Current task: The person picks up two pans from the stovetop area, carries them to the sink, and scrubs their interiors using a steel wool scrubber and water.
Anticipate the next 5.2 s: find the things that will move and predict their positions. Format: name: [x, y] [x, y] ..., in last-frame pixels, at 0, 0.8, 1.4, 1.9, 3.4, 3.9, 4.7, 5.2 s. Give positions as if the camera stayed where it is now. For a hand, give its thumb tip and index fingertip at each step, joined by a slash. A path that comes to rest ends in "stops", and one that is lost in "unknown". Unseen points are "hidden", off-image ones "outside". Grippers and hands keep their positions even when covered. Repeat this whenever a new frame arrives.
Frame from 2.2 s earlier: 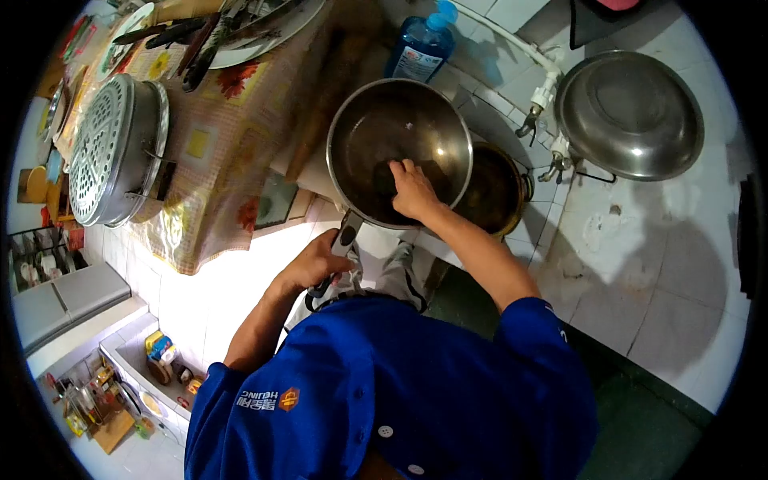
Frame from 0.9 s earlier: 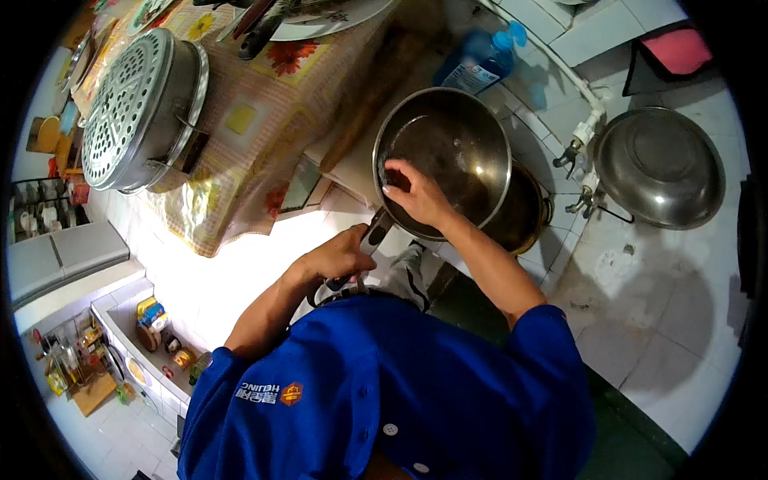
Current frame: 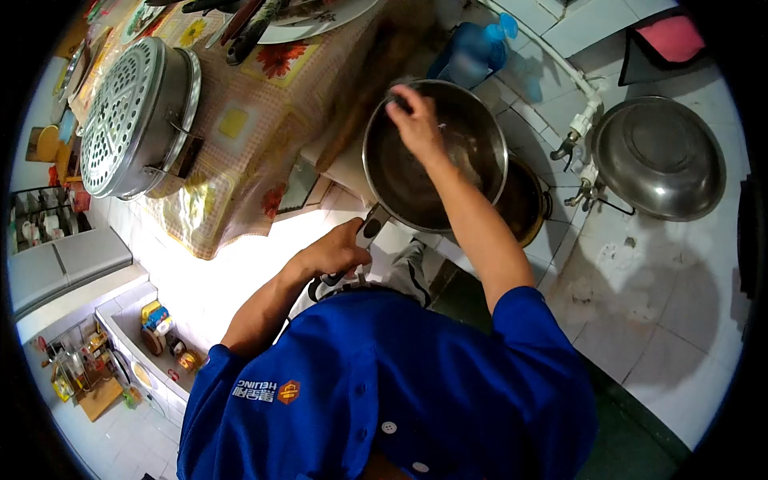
steel wok with long handle: [436, 156] [438, 162] [441, 160] [445, 163] [444, 165] [446, 169] [446, 164] [454, 167]
steel wool scrubber: [401, 100] [437, 212] [412, 208] [488, 200] [451, 195] [490, 169] [446, 155] [423, 140]
right hand: [389, 109]/[395, 93] [436, 233]/[426, 216] [412, 236]/[412, 229] [491, 225]/[486, 209] [442, 207]/[449, 191] [489, 192]/[488, 177] [438, 180]/[439, 164] [413, 162]/[417, 132]

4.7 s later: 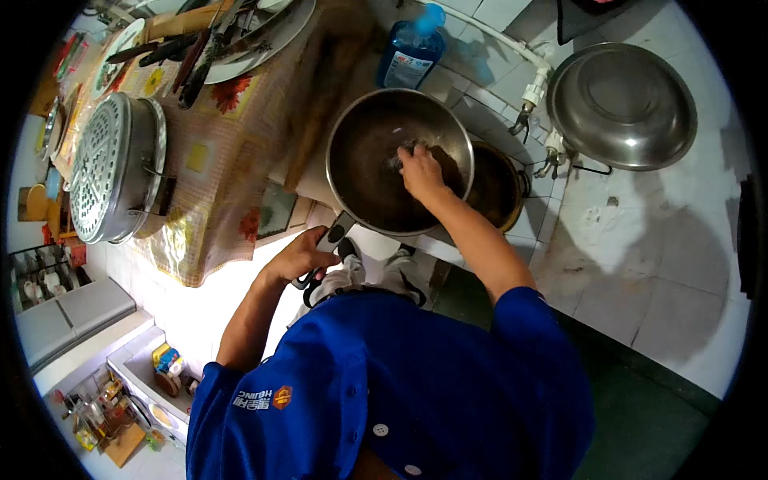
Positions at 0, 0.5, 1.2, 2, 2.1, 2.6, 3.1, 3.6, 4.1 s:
steel wok with long handle: [400, 161] [407, 161] [404, 163] [405, 162] [403, 159] [403, 156] [400, 159] [394, 156] [372, 152]
steel wool scrubber: [406, 154] [379, 143] [389, 192] [387, 198] [369, 160] [404, 139] [404, 187] [361, 188] [367, 204]
left hand: [338, 262]/[338, 246] [342, 261]/[339, 249] [323, 246]/[322, 235] [326, 249]/[324, 238] [325, 247]/[324, 237] [318, 240]/[319, 224] [318, 242]/[319, 228] [327, 240]/[332, 236] [308, 252]/[307, 241]
right hand: [402, 179]/[401, 163] [374, 166]/[372, 137] [388, 203]/[381, 196] [386, 208]/[386, 204] [372, 177]/[368, 164] [398, 161]/[398, 157] [399, 195]/[403, 187] [371, 189]/[362, 177] [364, 209]/[370, 197]

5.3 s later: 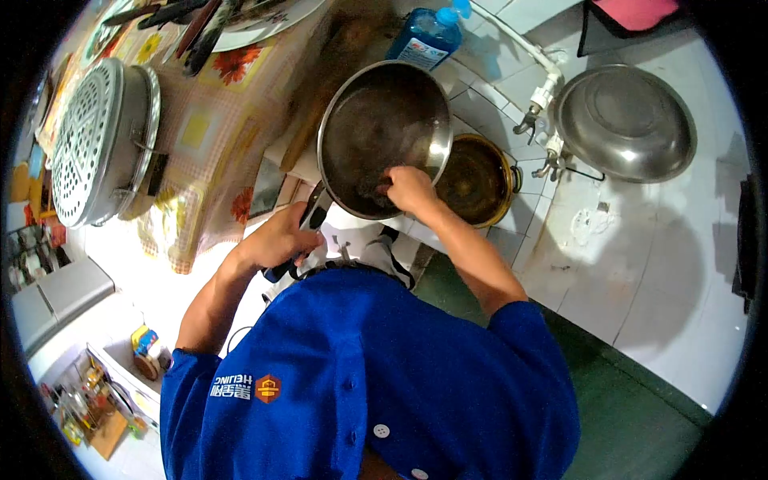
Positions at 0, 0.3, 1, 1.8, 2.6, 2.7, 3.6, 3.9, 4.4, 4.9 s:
steel wok with long handle: [385, 140] [413, 150] [496, 204] [532, 211] [530, 207] [531, 207] [526, 213] [513, 209] [448, 168] [378, 137]
steel wool scrubber: [376, 188] [390, 190] [488, 250] [536, 218] [534, 211] [534, 211] [531, 218] [527, 232] [450, 230] [410, 176]
left hand: [321, 244]/[313, 241] [340, 244]/[338, 238] [447, 237]/[438, 237] [461, 246]/[464, 250] [460, 244]/[465, 249] [460, 244]/[464, 249] [457, 247]/[464, 254] [451, 252]/[458, 254] [365, 252]/[360, 239] [305, 235]/[300, 213]
right hand: [381, 189]/[386, 180] [394, 194]/[394, 186] [483, 256]/[491, 251] [538, 238]/[550, 222] [537, 231]/[549, 215] [537, 230]/[550, 214] [535, 238]/[546, 221] [528, 252]/[537, 234] [451, 255]/[455, 222] [410, 187]/[415, 168]

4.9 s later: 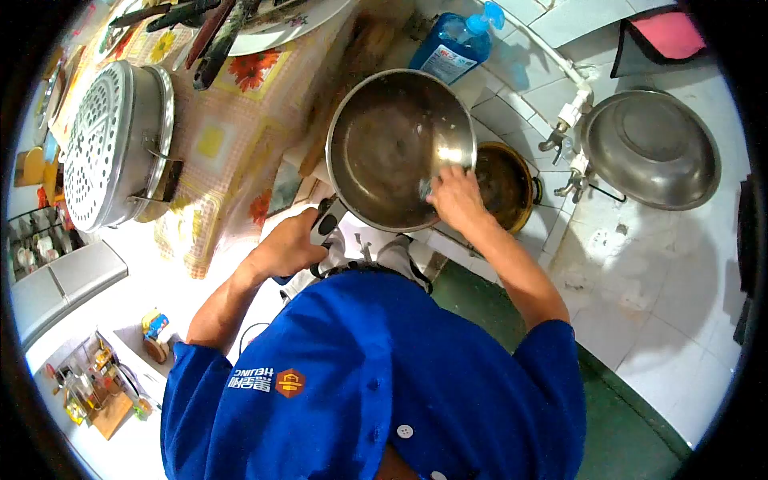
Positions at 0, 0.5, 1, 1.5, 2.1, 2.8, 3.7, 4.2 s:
steel wok with long handle: [401, 150] [406, 156] [412, 161] [414, 167] [413, 168] [410, 165] [406, 166] [396, 160]
steel wool scrubber: [431, 188] [452, 144] [423, 195] [372, 203] [421, 180] [434, 171] [425, 186] [432, 169]
left hand: [322, 247]/[318, 224] [339, 259]/[340, 250] [339, 262]/[339, 252] [336, 264]/[330, 258] [336, 266]/[332, 261] [333, 263]/[327, 257] [320, 252]/[315, 243] [304, 245]/[299, 221]
right hand: [430, 200]/[437, 180] [458, 161]/[456, 148] [416, 200]/[426, 187] [368, 205]/[367, 198] [405, 190]/[412, 183] [431, 176]/[440, 174] [428, 193]/[426, 189] [445, 179]/[454, 162]

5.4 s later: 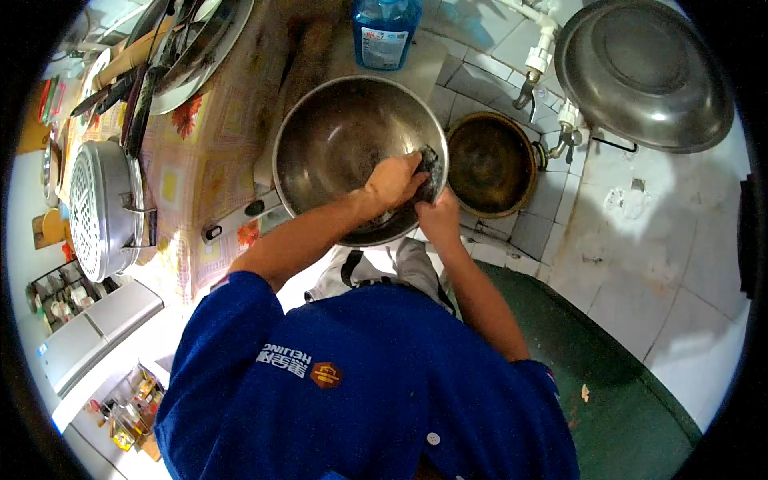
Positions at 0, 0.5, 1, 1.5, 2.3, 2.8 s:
steel wok with long handle: [360, 161] [362, 159] [366, 162] [368, 161] [372, 170] [379, 172]
steel wool scrubber: [425, 169] [395, 117] [395, 112] [397, 120] [386, 111] [435, 156]
left hand: [422, 176]/[416, 166] [403, 124]/[390, 121] [401, 115]/[389, 113] [391, 128]/[378, 126] [391, 115]/[384, 121] [430, 152]/[414, 146]
right hand: [421, 200]/[424, 184] [421, 202]/[426, 187] [425, 207]/[426, 187] [425, 189]/[431, 180] [441, 196]/[444, 198] [444, 200]/[441, 195]

